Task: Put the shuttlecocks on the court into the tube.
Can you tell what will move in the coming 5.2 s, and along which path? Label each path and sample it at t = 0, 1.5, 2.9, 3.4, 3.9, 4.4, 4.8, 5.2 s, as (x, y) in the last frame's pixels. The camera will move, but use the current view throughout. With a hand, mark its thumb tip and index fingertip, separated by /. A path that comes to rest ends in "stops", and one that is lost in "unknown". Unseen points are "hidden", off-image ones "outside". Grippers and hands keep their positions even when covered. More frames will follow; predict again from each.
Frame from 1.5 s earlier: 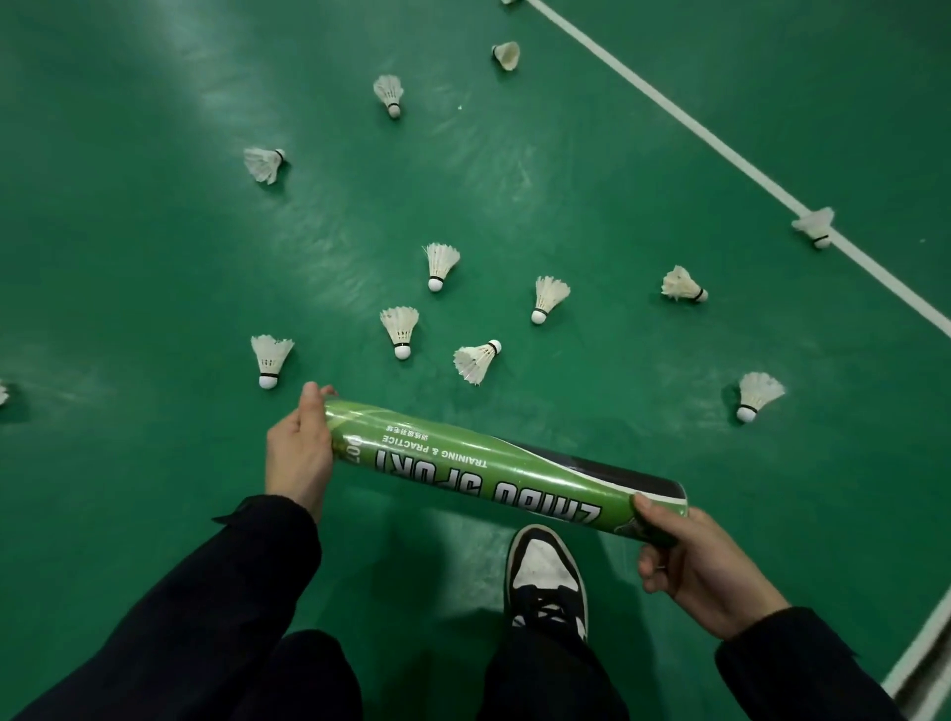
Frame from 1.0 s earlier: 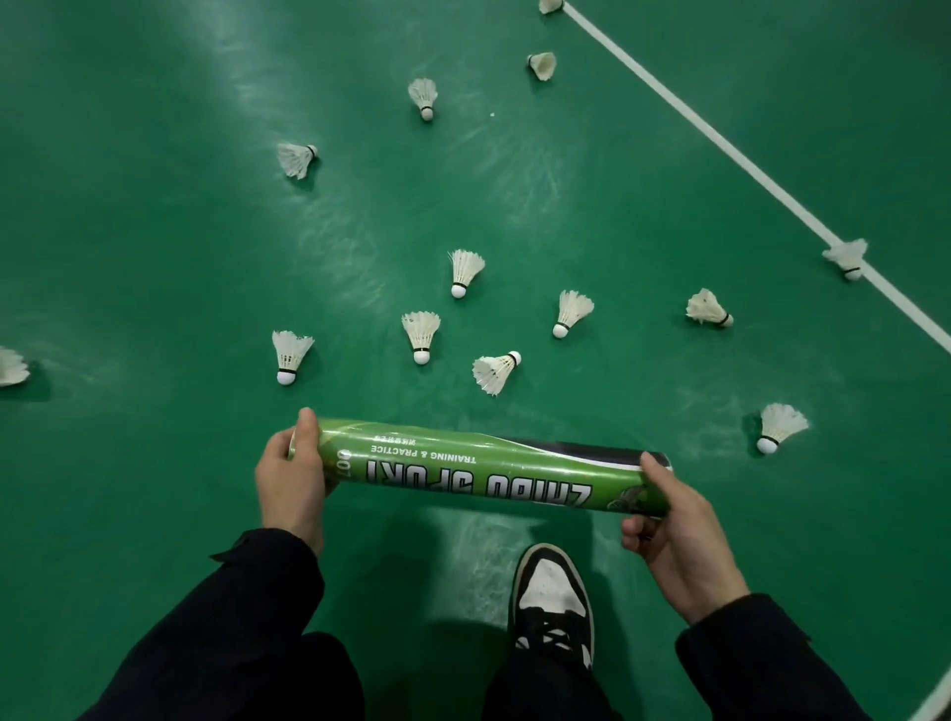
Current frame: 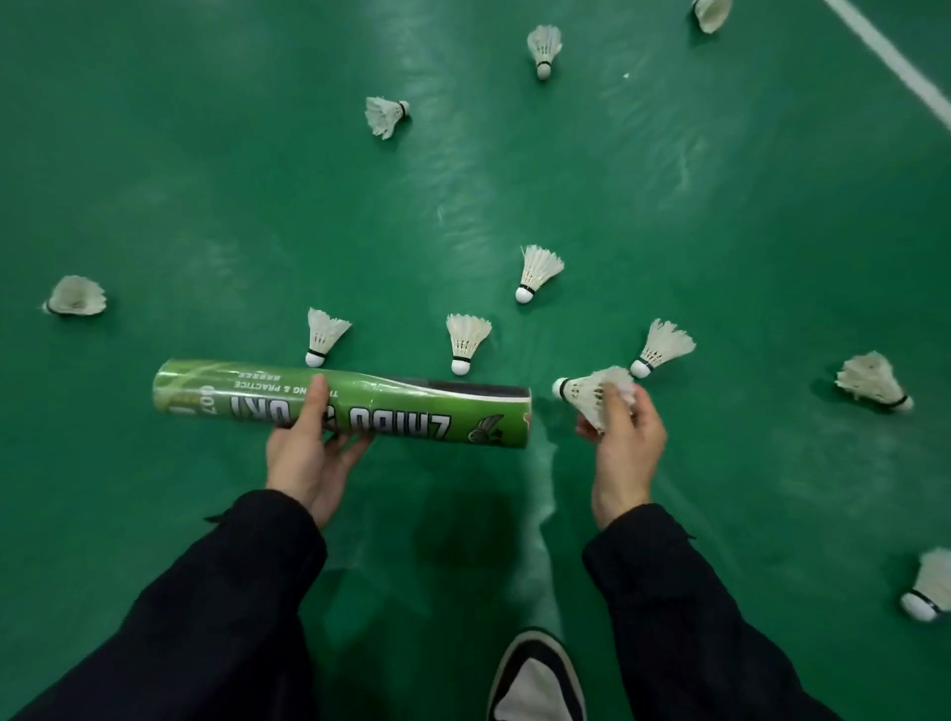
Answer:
green shuttlecock tube: (342, 403) (363, 350) (826, 435) (729, 376) (544, 309) (369, 342) (379, 354) (392, 361)
white feather shuttlecock: (930, 586) (930, 586) (930, 586) (897, 594) (764, 458) hidden hidden hidden
left hand: (324, 382)/(334, 389) (328, 318)/(357, 330) (848, 406)/(786, 409) (755, 342)/(714, 350) (531, 266)/(532, 289) (337, 314)/(371, 328) (344, 323)/(374, 335) (359, 328)/(387, 341)
right hand: (610, 391)/(598, 385) (466, 426)/(470, 401) outside (898, 591)/(922, 581) (771, 489)/(764, 463) (505, 425)/(512, 399) (504, 432)/(494, 423) (508, 450)/(497, 447)

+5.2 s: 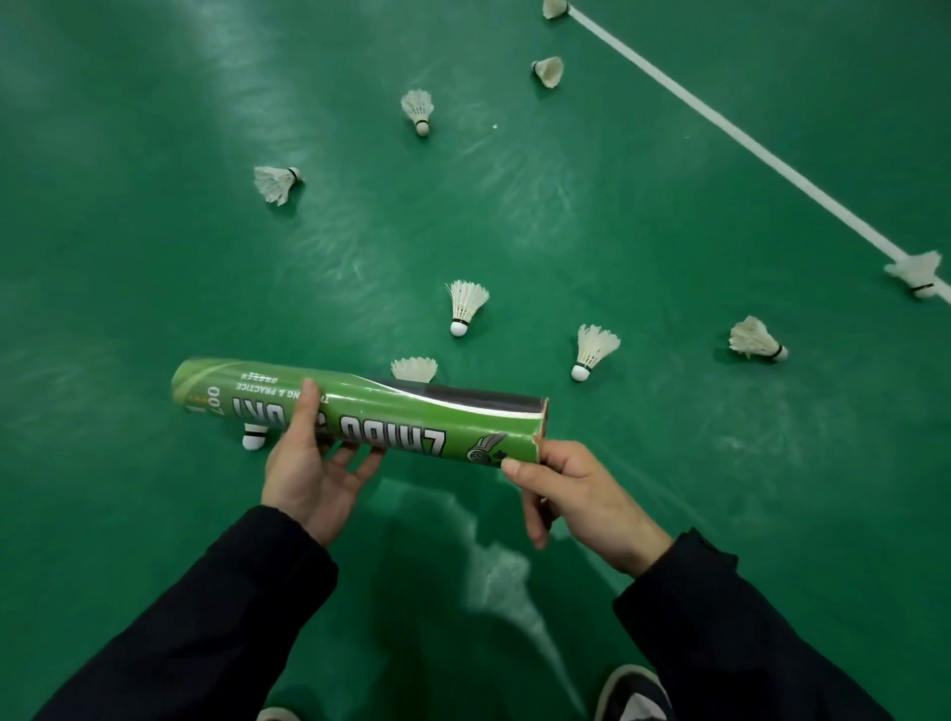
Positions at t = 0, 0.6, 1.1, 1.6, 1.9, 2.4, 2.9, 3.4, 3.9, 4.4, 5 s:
green shuttlecock tube: (361, 410) (190, 436) (212, 444) (257, 427) (263, 430) (302, 424) (353, 449) (397, 438) (388, 445) (301, 460) (299, 471)
white feather shuttlecock: (415, 370) (414, 381) (443, 370) (437, 393) (441, 399) hidden hidden hidden hidden hidden hidden
left hand: (316, 386)/(344, 395) (137, 423)/(173, 436) (128, 439)/(175, 443) (195, 416)/(234, 420) (202, 417)/(242, 425) (224, 410)/(258, 418) (149, 439)/(177, 446) (207, 429)/(237, 416) (147, 416)/(214, 409) (124, 482)/(155, 488) (102, 488)/(135, 501)
right hand: (506, 465)/(489, 468) (408, 386)/(413, 348) (454, 392)/(450, 381) (413, 459)/(398, 461) (405, 452)/(405, 459) (432, 428)/(425, 430) (504, 425)/(483, 440) (568, 401)/(555, 417) (558, 418)/(541, 427) (446, 453)/(462, 436) (437, 462)/(440, 471)

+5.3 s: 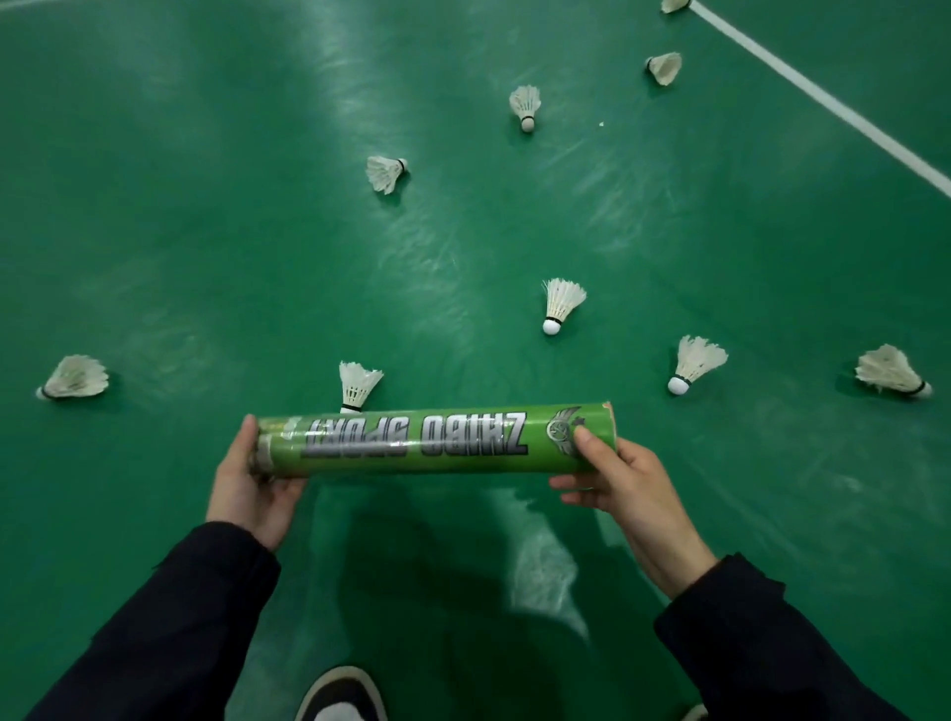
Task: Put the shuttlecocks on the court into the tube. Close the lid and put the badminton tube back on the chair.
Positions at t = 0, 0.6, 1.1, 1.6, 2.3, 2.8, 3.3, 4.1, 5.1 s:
green shuttlecock tube: (434, 440) (461, 419) outside hidden hidden hidden hidden hidden hidden
left hand: (261, 419)/(288, 425) (429, 412)/(426, 412) (801, 70)/(652, 255) unknown
right hand: (576, 433)/(555, 440) (614, 446)/(595, 447) unknown

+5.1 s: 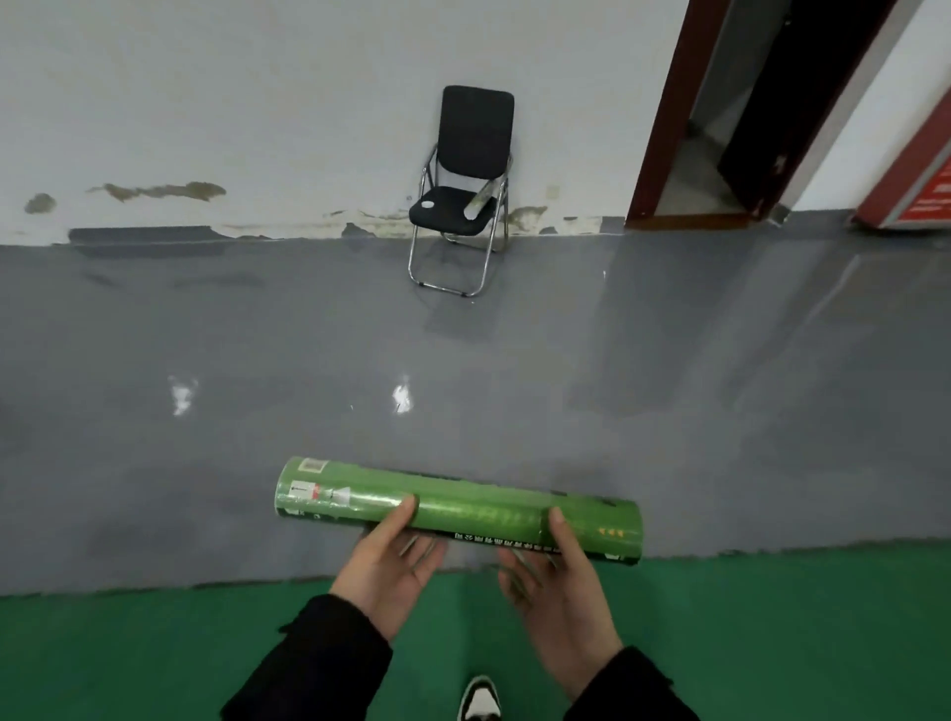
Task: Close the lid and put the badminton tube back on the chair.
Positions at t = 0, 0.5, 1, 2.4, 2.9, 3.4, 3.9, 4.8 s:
green shuttlecock tube: (459, 510) (462, 316) (428, 237) (356, 259) (374, 248) (380, 243) (395, 243) (411, 247)
white round tube lid: (426, 204) (426, 204) (426, 204) (426, 197) (420, 149) (426, 139) (441, 142) hidden
left hand: (425, 500)/(428, 501) (477, 213)/(475, 225) (438, 135)/(435, 148) (376, 180)/(376, 188) (386, 171)/(391, 168) (394, 165)/(397, 167) (410, 163)/(413, 164) (422, 168)/(423, 172)
right hand: (544, 514)/(516, 513) (524, 220)/(508, 234) (457, 142)/(453, 155) (424, 205)/(423, 202) (418, 161)/(422, 157) (425, 150)/(428, 150) (444, 153)/(442, 155) (446, 161)/(448, 166)

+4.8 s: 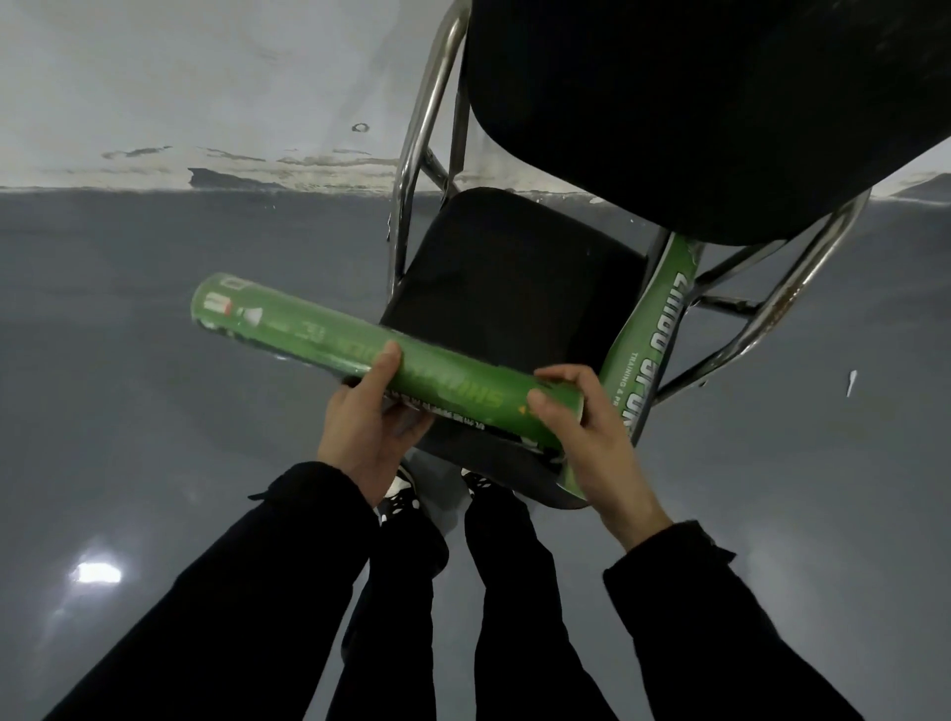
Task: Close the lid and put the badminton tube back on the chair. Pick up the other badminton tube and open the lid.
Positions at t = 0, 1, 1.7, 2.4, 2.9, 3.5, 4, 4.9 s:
green shuttlecock tube: (386, 361) (487, 337) (540, 294) stops
dented green shuttlecock tube: (642, 354) (631, 364) (549, 429) outside outside outside outside outside
left hand: (399, 351)/(405, 359) (500, 405)/(449, 344) (486, 416)/(472, 400) outside outside outside outside outside
right hand: (531, 395)/(534, 377) (572, 436)/(621, 414) (563, 673)/(573, 538) outside unknown

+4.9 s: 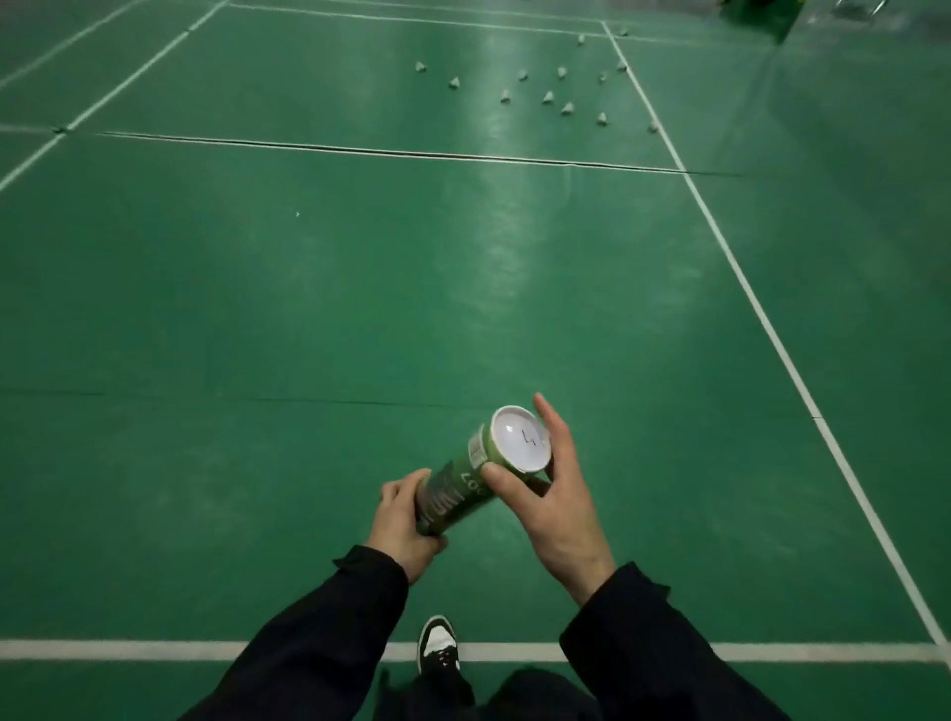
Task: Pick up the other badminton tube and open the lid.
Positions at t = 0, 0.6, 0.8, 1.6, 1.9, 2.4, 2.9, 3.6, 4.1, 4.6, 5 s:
dented green shuttlecock tube: (473, 476) (439, 199) (445, 164) (456, 119) (455, 124) (450, 125) (387, 141) (261, 500) outside hidden hidden
left hand: (445, 548)/(430, 479) (326, 202)/(349, 206) (351, 146)/(352, 151) (389, 82)/(387, 76) (381, 119)/(380, 114) (374, 133)/(375, 128) (306, 137)/(314, 140) (310, 709)/(285, 692) outside unknown
right hand: (486, 472)/(530, 398) (528, 169)/(533, 170) (530, 160)/(528, 167) (527, 144)/(523, 153) (531, 118)/(528, 128) (525, 109)/(521, 117) (441, 132)/(440, 140) (222, 390)/(228, 407) outside unknown

